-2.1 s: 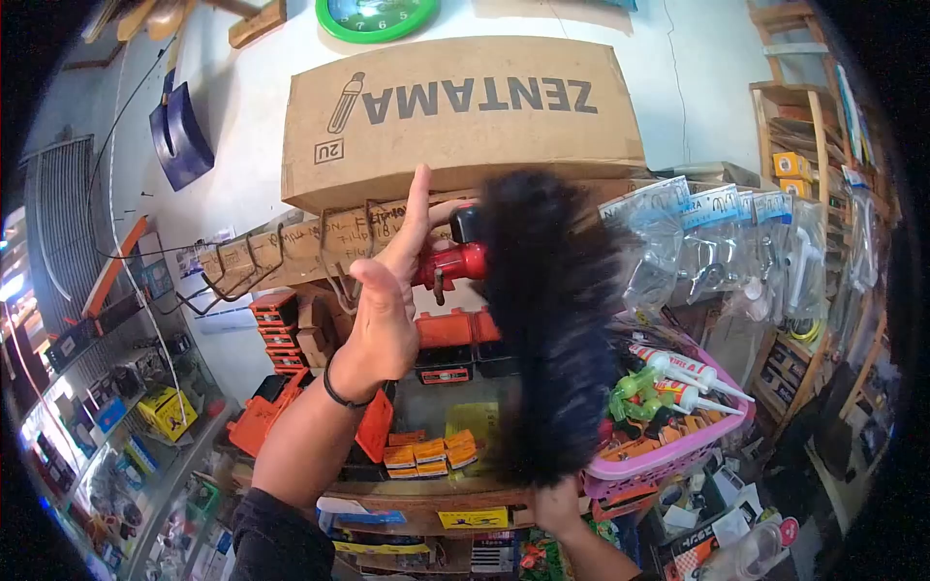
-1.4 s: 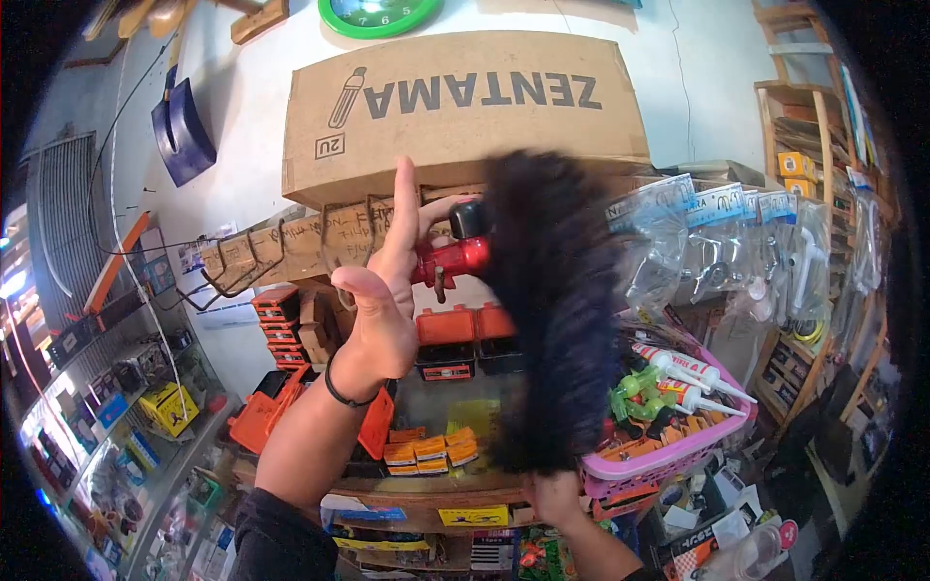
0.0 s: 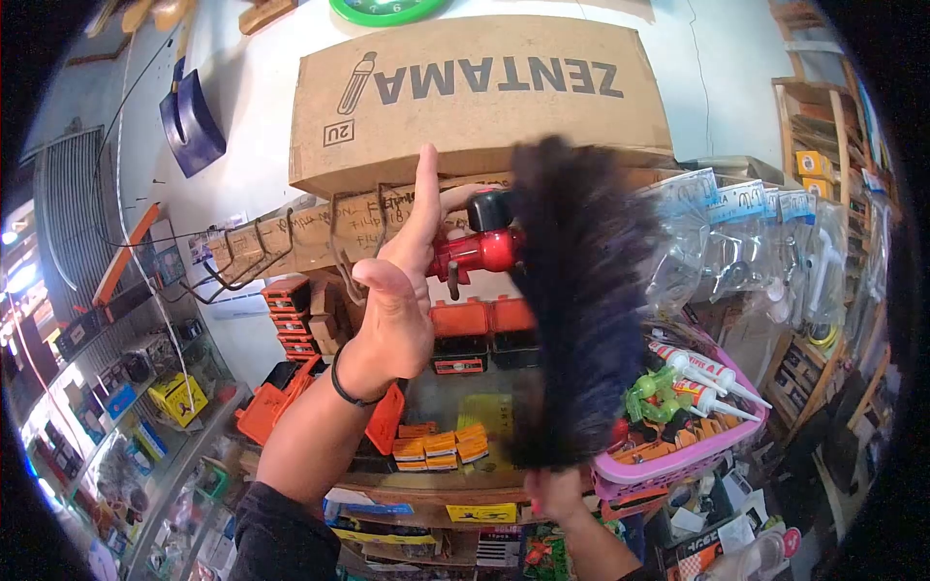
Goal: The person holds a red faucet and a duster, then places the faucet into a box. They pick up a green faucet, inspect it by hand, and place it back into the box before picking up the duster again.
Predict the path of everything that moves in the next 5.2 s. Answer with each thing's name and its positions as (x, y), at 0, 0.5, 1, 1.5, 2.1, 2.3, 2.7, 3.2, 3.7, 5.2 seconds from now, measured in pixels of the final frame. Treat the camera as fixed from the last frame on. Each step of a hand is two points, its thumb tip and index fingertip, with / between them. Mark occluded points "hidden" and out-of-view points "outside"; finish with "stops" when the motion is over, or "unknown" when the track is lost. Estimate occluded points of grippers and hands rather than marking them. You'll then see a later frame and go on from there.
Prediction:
red faucet with black handle: (487, 248) (478, 247) (501, 246) (521, 245) (467, 249) (464, 250) (529, 245) (541, 251) (474, 245) (274, 491)
black feather duster with pink handle: (578, 312) (566, 319) (522, 331) (484, 336) (539, 311) (517, 311) (460, 333) (480, 324) (533, 300) (508, 418)
left hand: (343, 278)/(439, 159) (360, 280)/(421, 160) (385, 274)/(439, 159) (354, 253)/(431, 161) (354, 245)/(457, 179) (364, 246)/(452, 166) (310, 235)/(456, 167) (367, 245)/(454, 174) (343, 234)/(466, 180) (181, 471)/(249, 462)
right hand: (532, 468)/(533, 458) (521, 475)/(517, 463) (525, 477)/(529, 480) (532, 480)/(527, 460) (536, 474)/(533, 468) (535, 481)/(531, 474) (528, 479)/(526, 470) (530, 480)/(531, 479) (541, 466)/(533, 459) (541, 539)/(548, 546)

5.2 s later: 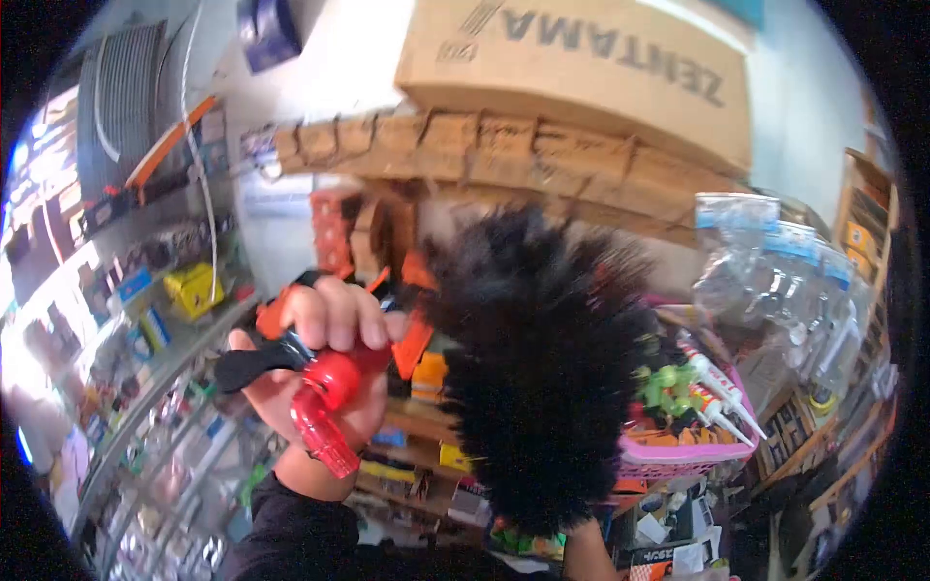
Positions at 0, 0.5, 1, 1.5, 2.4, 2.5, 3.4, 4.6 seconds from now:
red faucet with black handle: (333, 381) hidden hidden hidden (329, 445) (359, 447) (366, 450) (355, 446)
black feather duster with pink handle: (535, 370) (416, 508) (414, 517) (423, 498) (412, 496) (441, 490) (447, 498) (452, 491)
left hand: (220, 343)/(311, 342) (345, 417)/(379, 404) (369, 414)/(403, 402) (356, 410)/(400, 400) (337, 400)/(377, 401) (347, 406)/(385, 400) (352, 405)/(401, 405) (341, 406)/(381, 401)
right hand: (534, 499)/(537, 509) (509, 556)/(527, 566) (507, 559)/(520, 570) (501, 556)/(515, 568) (479, 547)/(484, 568) (485, 562)/(494, 579) (478, 576)/outside (488, 569)/outside

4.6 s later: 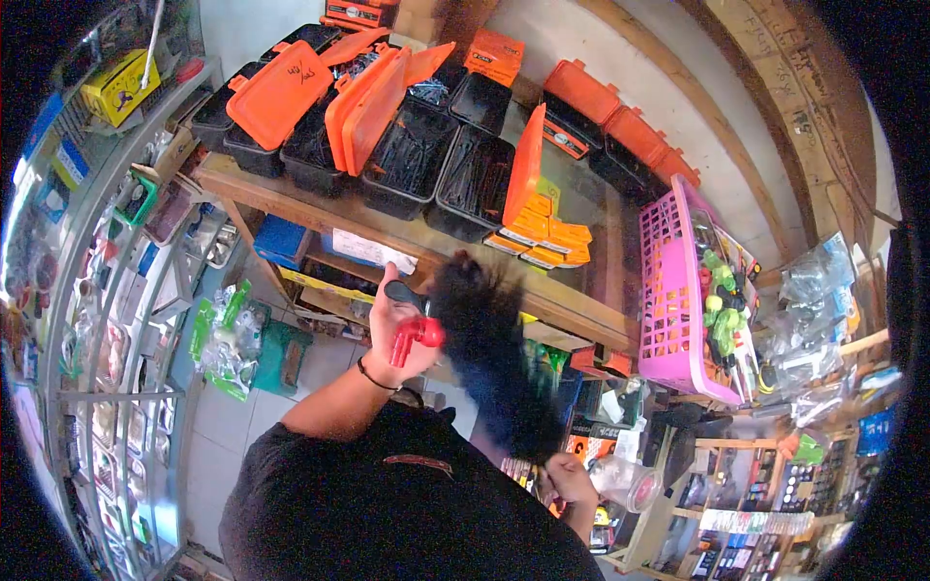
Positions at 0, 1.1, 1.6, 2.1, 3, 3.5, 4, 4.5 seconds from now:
red faucet with black handle: (418, 331) (387, 335) (397, 336) (404, 335) (406, 329) (409, 329) (423, 316) (432, 313)
black feather duster with pink handle: (494, 360) (465, 355) (475, 357) (476, 357) (470, 360) (485, 362) (497, 356) (513, 351)
left hand: (391, 259)/(463, 256) (376, 253)/(453, 246) (382, 257)/(447, 240) (393, 256)/(468, 251) (394, 248)/(474, 241) (403, 244)/(475, 243) stops

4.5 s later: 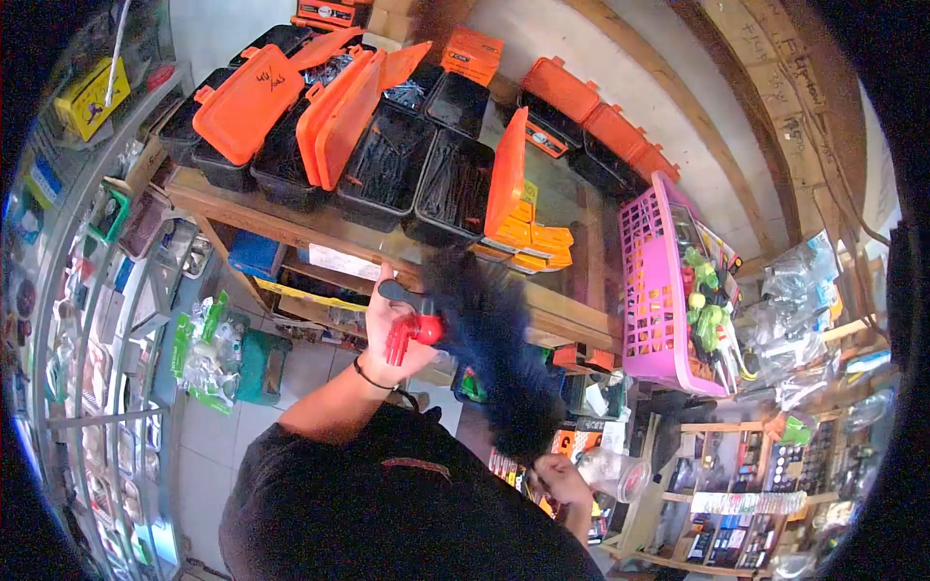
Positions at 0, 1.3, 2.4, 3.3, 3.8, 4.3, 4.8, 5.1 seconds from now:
red faucet with black handle: (416, 328) (338, 438) (502, 438) (537, 487) (558, 482) (547, 370) (539, 328) (534, 322)
black feather duster with pink handle: (497, 356) (421, 159) (395, 153) stops
small open brown cardboard box: hidden hidden (567, 354) (554, 338) (557, 394) (556, 407) (560, 395) (559, 392)
left hand: (383, 261)/(457, 254) (308, 359)/(355, 365) (464, 429)/(470, 393) (531, 336)/(533, 322) (513, 408)/(511, 405) (511, 432)/(511, 430) stops
right hand: (533, 462)/(540, 483) (430, 238)/(365, 242) (468, 425)/(466, 411) (520, 479)/(526, 467) (542, 470)/(548, 457) (538, 356)/(535, 351) (537, 318)/(531, 317) (532, 316)/(527, 314)

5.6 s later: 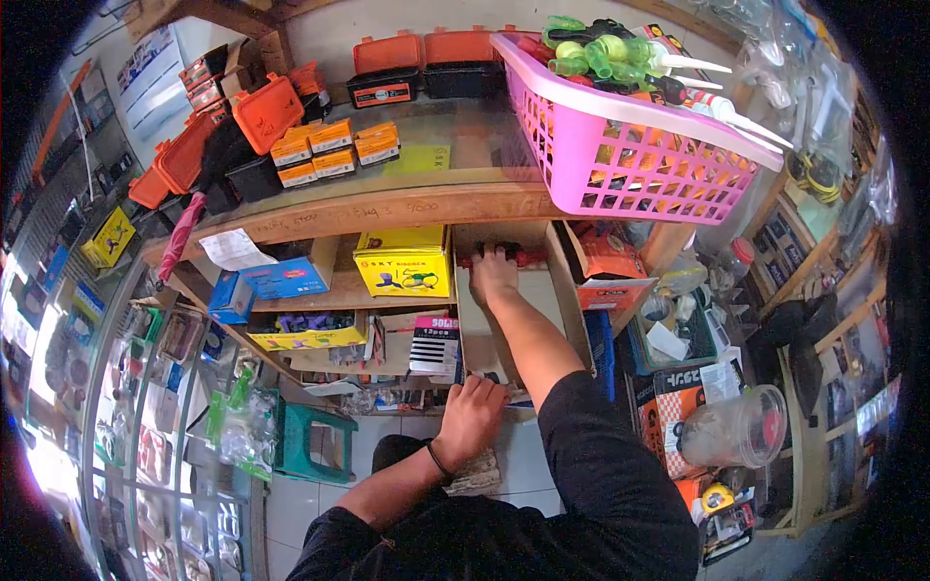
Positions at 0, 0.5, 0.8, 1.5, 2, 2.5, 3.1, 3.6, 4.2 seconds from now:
red faucet with black handle: (480, 257) (496, 238) (496, 238) hidden hidden hidden hidden hidden hidden
small open brown cardboard box: (511, 309) (506, 296) (512, 278) (500, 264) stops
left hand: (500, 403)/(498, 397) (488, 370)/(487, 364) (492, 335)/(488, 332) (333, 467)/(336, 461) (372, 509)/(368, 505) (486, 450)/(487, 445) (347, 438)/(348, 439) (360, 429)/(361, 431) (434, 182)/(448, 171)
right hand: (480, 272)/(479, 260) (505, 367)/(511, 359) (509, 364)/(515, 341) (510, 385)/(513, 383) (543, 518)/(548, 519) (532, 473)/(534, 476) (490, 399)/(490, 407) (488, 423)/(494, 423) (694, 30)/(692, 23)

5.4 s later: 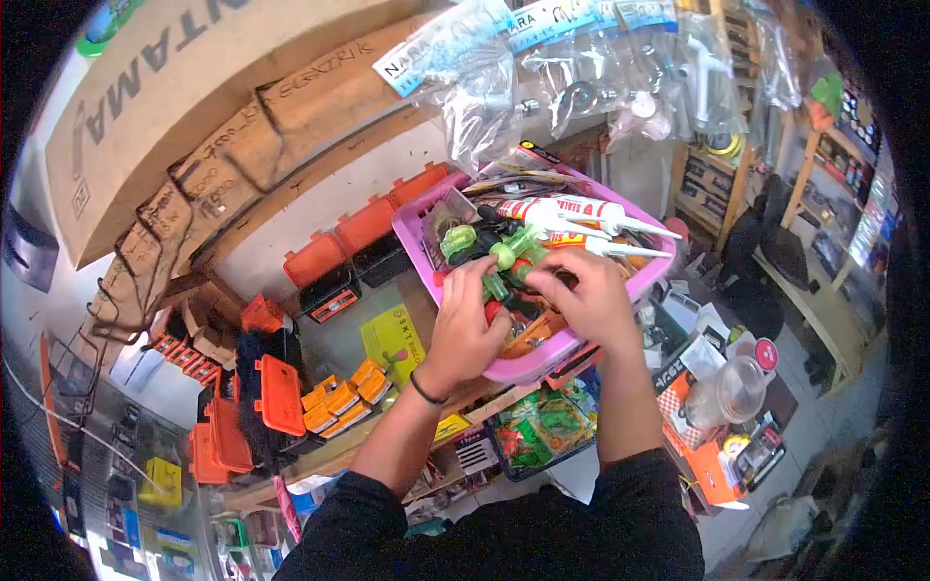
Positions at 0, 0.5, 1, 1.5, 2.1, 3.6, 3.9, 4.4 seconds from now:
green faucet with black handle: (509, 253) (510, 256) (484, 278) (402, 350) (368, 402) (391, 558) (361, 558) (348, 577)
left hand: (500, 311)/(494, 260) (502, 295)/(485, 257) (460, 308)/(447, 288) (356, 402)/(330, 385) (311, 456)/(290, 431) (327, 557)/(366, 530) (311, 563)/(337, 537) outside/(325, 567)
right hand: (534, 286)/(544, 272) (545, 267)/(554, 266) (548, 265)/(558, 262) (543, 264)/(549, 257) (361, 442)/(345, 390) (387, 556)/(378, 548) (355, 563)/(348, 551) (272, 488)/(272, 505)

